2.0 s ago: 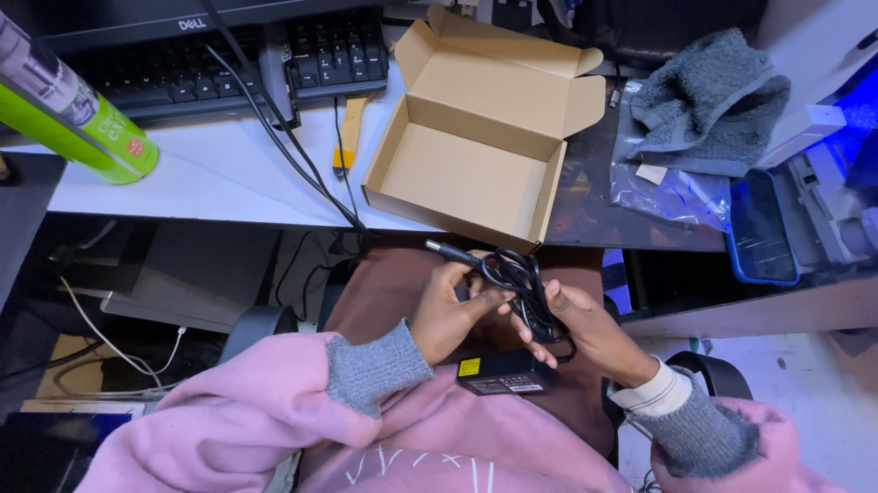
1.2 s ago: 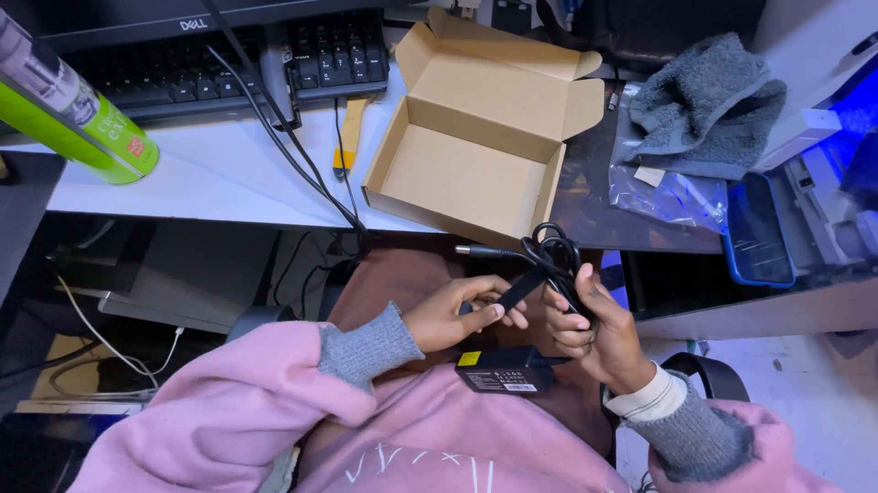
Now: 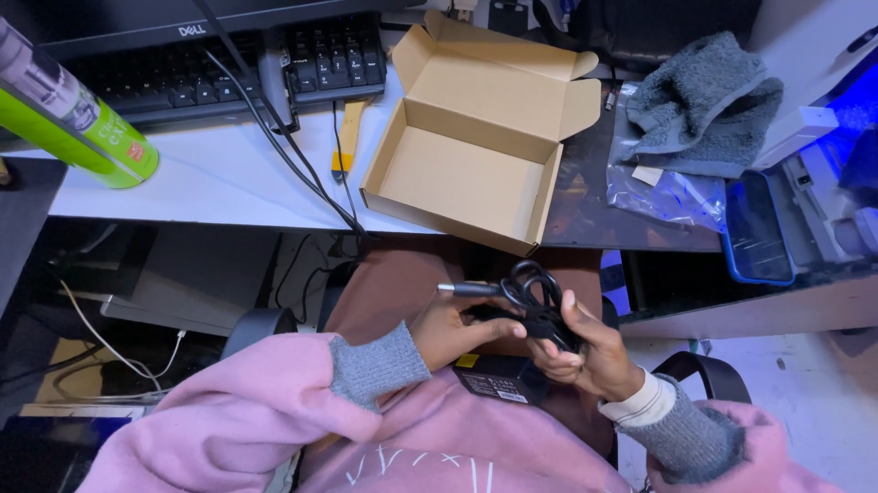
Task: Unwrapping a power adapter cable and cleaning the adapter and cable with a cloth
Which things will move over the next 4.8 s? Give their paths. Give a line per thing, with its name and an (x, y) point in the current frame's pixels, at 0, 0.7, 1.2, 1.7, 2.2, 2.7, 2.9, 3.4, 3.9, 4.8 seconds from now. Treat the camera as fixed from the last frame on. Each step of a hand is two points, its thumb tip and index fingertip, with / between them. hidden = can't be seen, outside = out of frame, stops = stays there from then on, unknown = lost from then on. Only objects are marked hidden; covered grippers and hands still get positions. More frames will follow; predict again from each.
black power adapter with coiled cable: (534, 326) (519, 366) (493, 398) (497, 381) (516, 337) (519, 336) (524, 329) (526, 322) (520, 334) (523, 342)
left hand: (530, 326)/(519, 311) (510, 325)/(501, 335) (482, 276)/(509, 289) (512, 326)/(524, 329) (519, 347)/(536, 346) (521, 335)/(517, 318) (523, 332)/(494, 310) (513, 335)/(514, 325) (515, 300)/(520, 295) (531, 319)/(517, 338)
right hand: (568, 288)/(547, 354) (547, 343)/(570, 385) (509, 390)/(545, 426) (479, 365)/(480, 400) (507, 304)/(519, 336) (520, 291)/(521, 318) (530, 285)/(506, 309) (539, 282)/(516, 304) (522, 311)/(516, 326) (538, 289)/(529, 312)

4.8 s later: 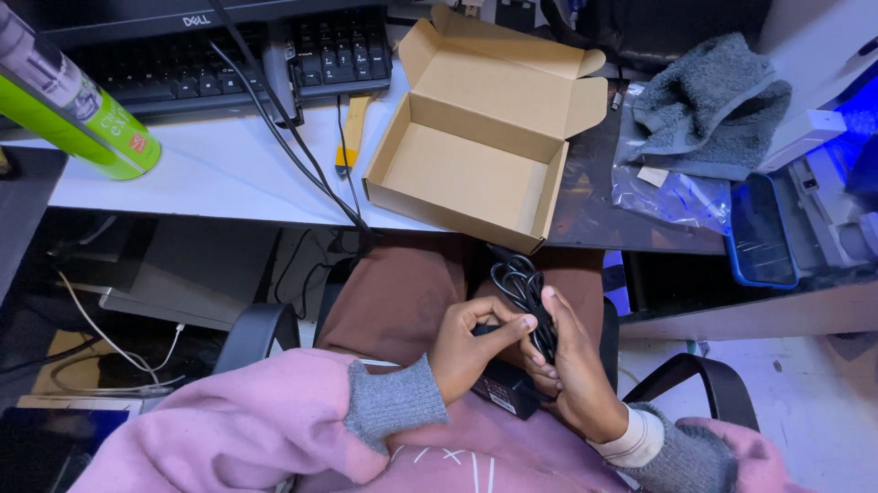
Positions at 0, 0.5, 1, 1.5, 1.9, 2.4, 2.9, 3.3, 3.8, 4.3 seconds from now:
left hand: (535, 319)/(521, 338) (526, 322)/(524, 329) (532, 316)/(513, 346) (536, 332)/(522, 372) (539, 328)/(531, 298) (533, 333)/(533, 318) (532, 349)/(495, 335) (524, 330)/(488, 334) (518, 297)/(511, 325) (523, 325)/(509, 333)
right hand: (543, 290)/(533, 312) (538, 297)/(527, 327) (547, 302)/(512, 306) (548, 301)/(521, 326) (541, 289)/(520, 330) (538, 285)/(530, 345) (536, 290)/(530, 349) (534, 287)/(519, 337) (524, 305)/(505, 328) (536, 305)/(530, 368)

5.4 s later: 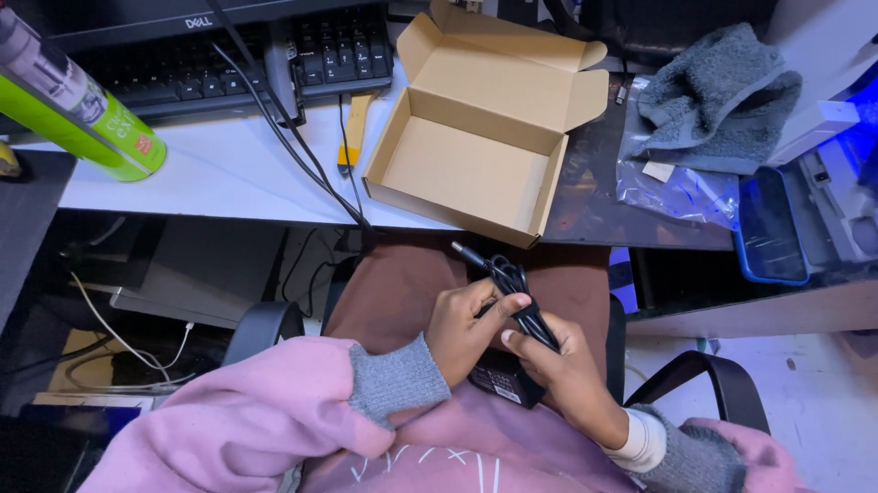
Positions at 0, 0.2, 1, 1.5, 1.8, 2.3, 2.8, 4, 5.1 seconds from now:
black power adapter with coiled cable: (519, 333) (526, 325) (530, 321) (523, 321) (523, 340) (520, 326) (511, 321) (515, 337) (492, 329)
left hand: (524, 296)/(498, 322) (521, 291)/(514, 316) (530, 309)/(521, 317) (524, 307)/(515, 307) (528, 343)/(533, 337) (520, 305)/(518, 307) (518, 293)/(508, 302) (524, 327)/(522, 321) (507, 309)/(497, 283)
right hand: (508, 335)/(534, 351) (520, 331)/(550, 343) (544, 310)/(566, 340) (527, 329)/(560, 340) (549, 371)/(536, 356) (525, 307)/(512, 339) (520, 306)/(541, 311) (536, 316)/(527, 353) (513, 343)/(480, 290)

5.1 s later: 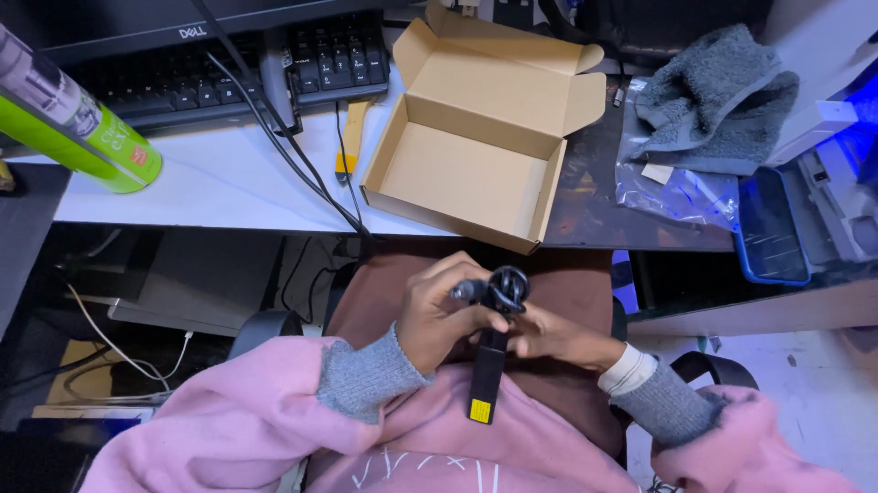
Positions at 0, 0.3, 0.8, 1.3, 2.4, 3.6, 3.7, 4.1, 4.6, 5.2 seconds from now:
black power adapter with coiled cable: (494, 336) (480, 323) (487, 297) (524, 321) (506, 351) (460, 314) (461, 315) (473, 322) (436, 291) (457, 316)
grey terry cloth: (715, 103) (715, 103) (715, 103) (715, 103) (704, 83) (482, 373) (491, 367) (556, 289) (487, 334) (506, 321)
left hand: (508, 317)/(498, 290) (474, 265)/(463, 257) (423, 216)/(470, 254) (529, 344)/(508, 269) (515, 340)/(552, 338) (471, 286)/(478, 301) (466, 295)/(483, 294) (470, 278)/(488, 287) (434, 265)/(460, 287) (461, 295)/(471, 281)
right hand: (515, 349)/(481, 296) (475, 376)/(458, 334) (515, 324)/(490, 294) (543, 308)/(522, 273) (674, 106)/(763, 65) (480, 346)/(484, 303) (493, 339)/(494, 295) (511, 327)/(520, 271) (443, 370)/(453, 332) (494, 320)/(522, 263)

